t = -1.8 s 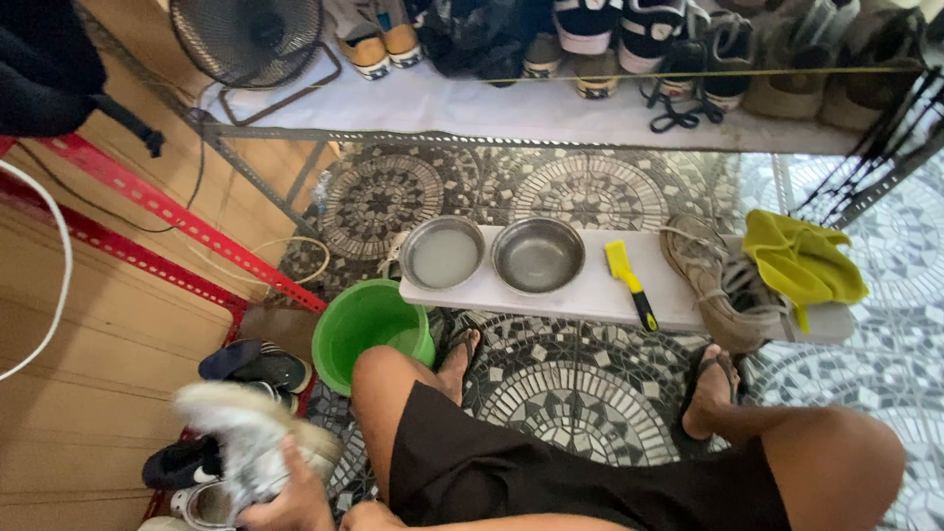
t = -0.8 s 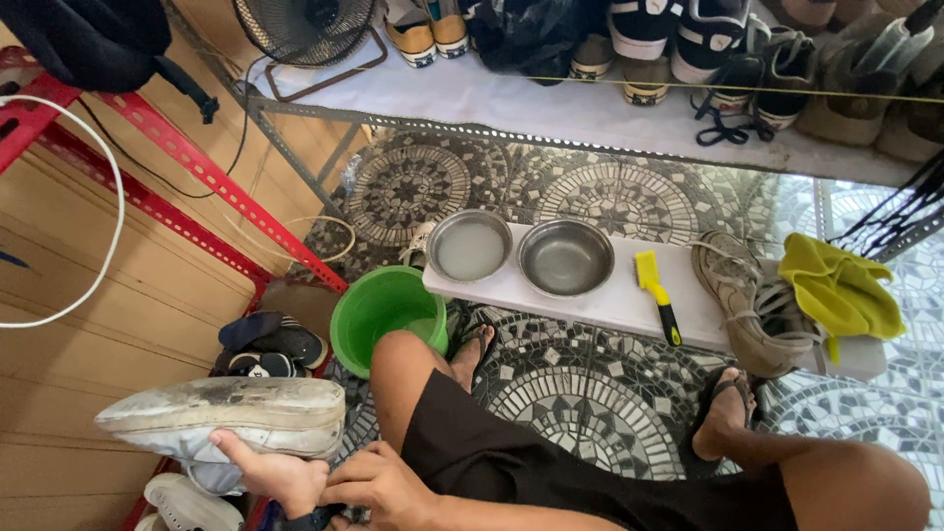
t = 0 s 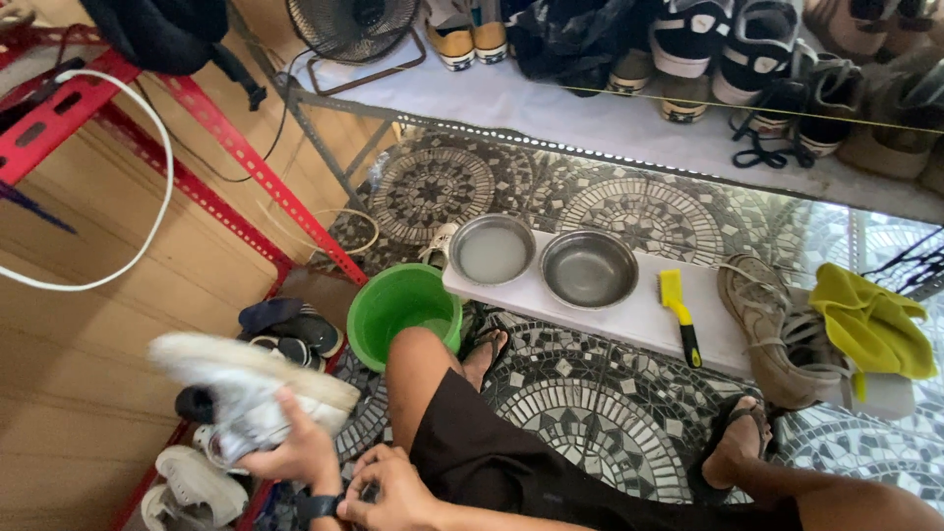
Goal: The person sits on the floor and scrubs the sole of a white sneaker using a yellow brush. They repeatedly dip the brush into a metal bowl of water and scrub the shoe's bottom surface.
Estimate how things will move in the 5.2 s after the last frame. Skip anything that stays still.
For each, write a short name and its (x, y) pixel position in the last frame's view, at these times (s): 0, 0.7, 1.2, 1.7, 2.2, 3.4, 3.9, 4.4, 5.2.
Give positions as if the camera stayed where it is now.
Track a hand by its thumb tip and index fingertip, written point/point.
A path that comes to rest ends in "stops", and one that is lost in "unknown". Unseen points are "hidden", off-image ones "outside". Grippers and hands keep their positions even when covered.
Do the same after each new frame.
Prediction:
white sneaker with dirty sole: (251, 392) (220, 389) (243, 393) (272, 370) (234, 380) (283, 363) (280, 354) (306, 360) (306, 361)
left hand: (278, 390)/(229, 419) (234, 392)/(212, 420) (243, 391)/(247, 406) (304, 373)/(251, 406) (254, 380)/(218, 407) (314, 376)/(258, 399) (303, 367)/(254, 393) (313, 367)/(281, 376) (308, 367)/(284, 383)
right hand: (339, 504)/(349, 500) (332, 500)/(326, 477) (356, 479)/(337, 469) (345, 484)/(354, 483) (344, 505)/(338, 478) (356, 502)/(360, 493) outside/(342, 508) (364, 516)/(367, 510) (356, 504)/(333, 503)

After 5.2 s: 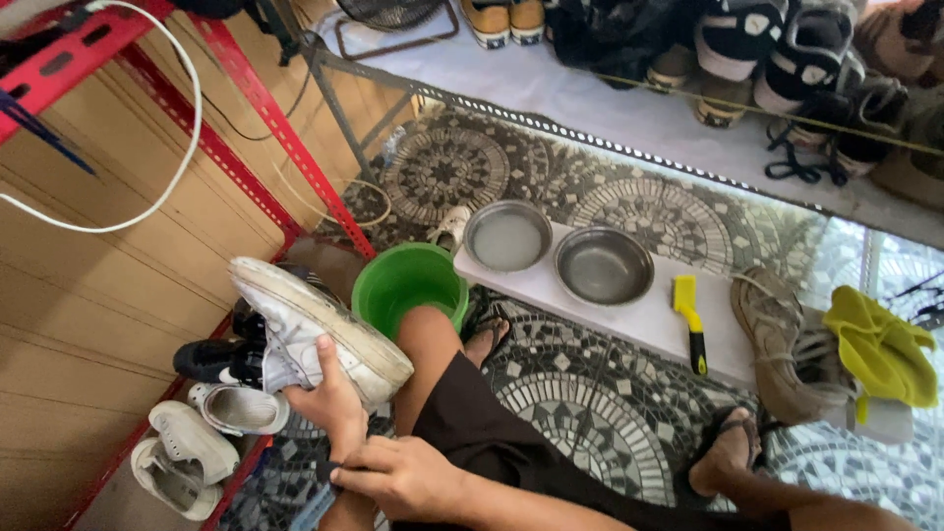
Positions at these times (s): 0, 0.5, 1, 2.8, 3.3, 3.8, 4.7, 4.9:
white sneaker with dirty sole: (316, 335) (322, 328) (314, 336) (255, 486) (296, 460) (371, 337) (491, 320) (499, 334)
yellow brush with black handle: (692, 320) (692, 320) (692, 320) hidden hidden hidden (631, 254) (627, 263)
dark wristwatch: (325, 479) (326, 481) (358, 466) hidden hidden hidden hidden hidden
left hand: (318, 341)/(291, 355) (331, 336)/(289, 345) (314, 341)/(291, 348) (211, 504)/(273, 468) (252, 474)/(307, 441) (343, 343)/(424, 339) (460, 322)/(523, 313) (468, 333)/(520, 325)
right hand: (359, 482)/(337, 479) (362, 472)/(337, 473) (369, 471)/(357, 453) unknown

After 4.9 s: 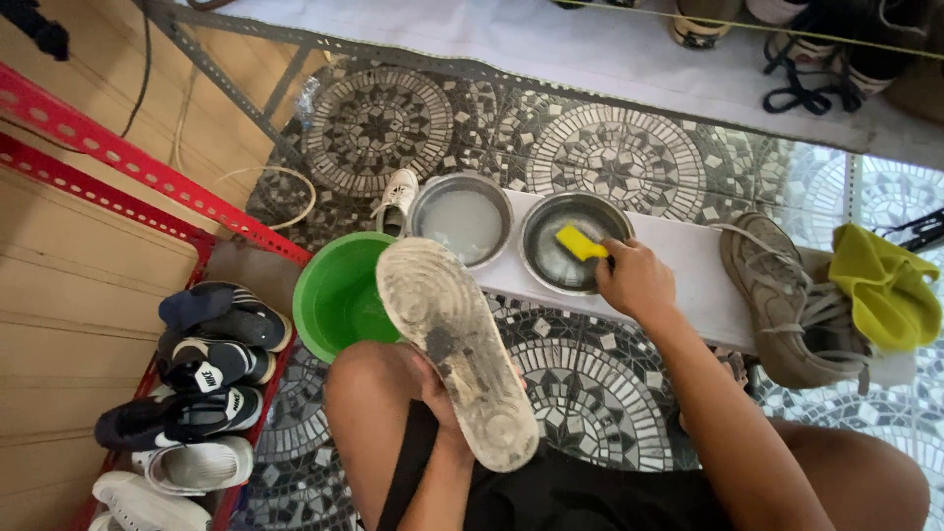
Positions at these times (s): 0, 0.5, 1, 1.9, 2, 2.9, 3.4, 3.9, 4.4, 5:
white sneaker with dirty sole: (456, 354) (466, 352) (472, 353) (559, 473) (567, 478) (578, 458) (563, 484) (567, 476) (558, 481) (561, 480)
yellow brush with black handle: (597, 251) (596, 240) (475, 233) (605, 429) (629, 406) (687, 435) (701, 505) (667, 441) (633, 429) (639, 428)
left hand: (418, 362)/(480, 337) (424, 356)/(452, 322) (432, 353)/(451, 330) (539, 428)/(574, 442) (551, 436)/(579, 454) (552, 472)/(563, 441) (537, 428)/(554, 410) (572, 351)/(599, 369) (577, 361)/(579, 376) (584, 366)/(597, 382)
right hand: (602, 261)/(603, 244) (608, 257)/(610, 237) (499, 235)/(492, 215) (575, 420)/(603, 407) (594, 404)/(620, 393) (624, 407)/(659, 409) (617, 467)/(656, 458) (608, 410)/(648, 403) (588, 421)/(617, 403) (595, 422)/(625, 404)

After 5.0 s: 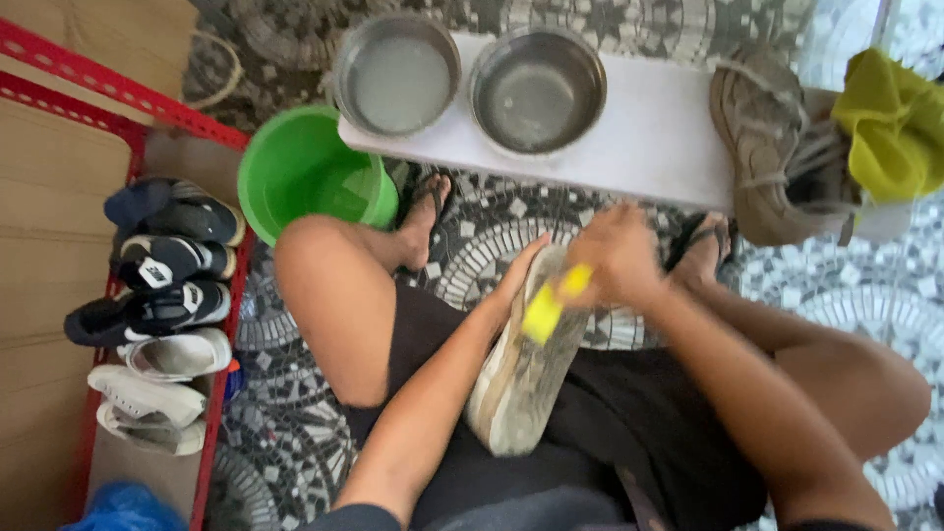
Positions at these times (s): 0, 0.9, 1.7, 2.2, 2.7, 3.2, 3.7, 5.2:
white sneaker with dirty sole: (527, 351) (521, 342) (298, 444) (529, 377) (532, 360) (526, 357) (526, 342) (527, 351)
yellow brush with black handle: (565, 291) (603, 240) (631, 238) (648, 236) (592, 284) (570, 310) (587, 332) (550, 314)
left hand: (549, 239)/(566, 256) (524, 219)/(557, 235) (117, 231)/(316, 246) (535, 222)/(581, 239) (533, 231)/(560, 245) (527, 242)/(541, 248) (504, 223)/(526, 234) (547, 235)/(567, 250)
right hand: (544, 292)/(579, 272) (598, 239)/(601, 254) (432, 294)/(446, 289) (647, 241)/(639, 256) (574, 288)/(601, 291) (557, 301)/(592, 309) (585, 333)/(608, 343) (547, 301)/(565, 299)

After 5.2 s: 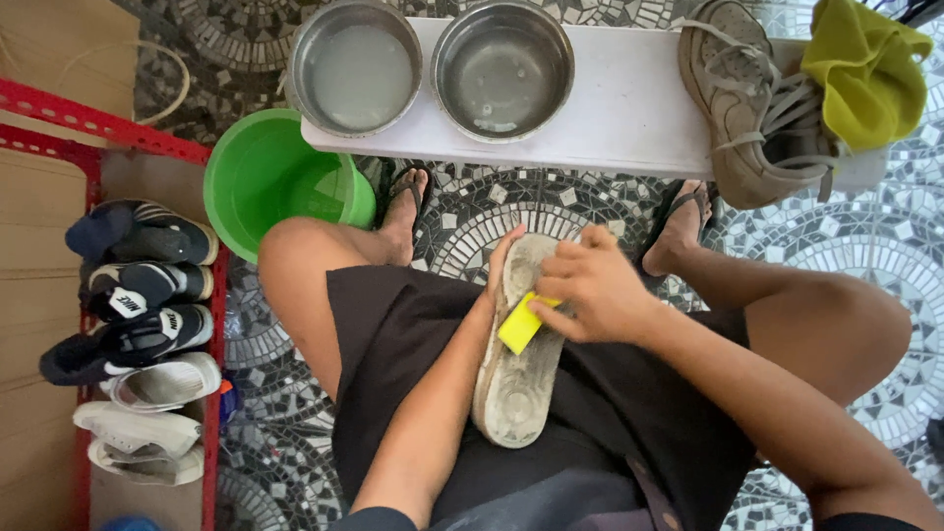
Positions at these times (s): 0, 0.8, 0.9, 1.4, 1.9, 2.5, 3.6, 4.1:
yellow brush with black handle: (540, 307) (565, 269) (543, 319) (555, 299) (556, 322) (555, 322) (572, 283) (613, 237)
right hand: (536, 295)/(554, 290) (550, 273)/(568, 272) (537, 299)/(556, 298) (537, 283)/(561, 287) (538, 304)/(561, 303) (540, 293)/(559, 296) (558, 271)/(574, 279) (598, 221)/(598, 240)

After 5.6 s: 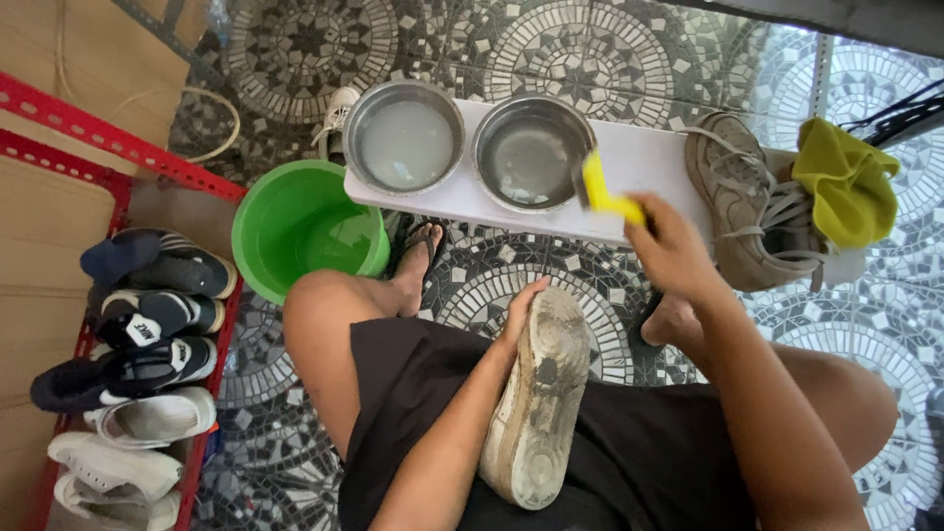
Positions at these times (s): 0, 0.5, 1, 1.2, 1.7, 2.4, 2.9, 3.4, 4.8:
yellow brush with black handle: (617, 205) (550, 163) (552, 160) (550, 160) (566, 151) (554, 171) (560, 144) (554, 150) (584, 332)
right hand: (625, 228)/(612, 205) (554, 172)/(554, 156) (558, 170)/(557, 154) (558, 172)/(555, 157) (573, 163)/(572, 136) (562, 181)/(559, 166) (571, 168)/(567, 143) (565, 163)/(563, 136) (573, 322)/(598, 314)

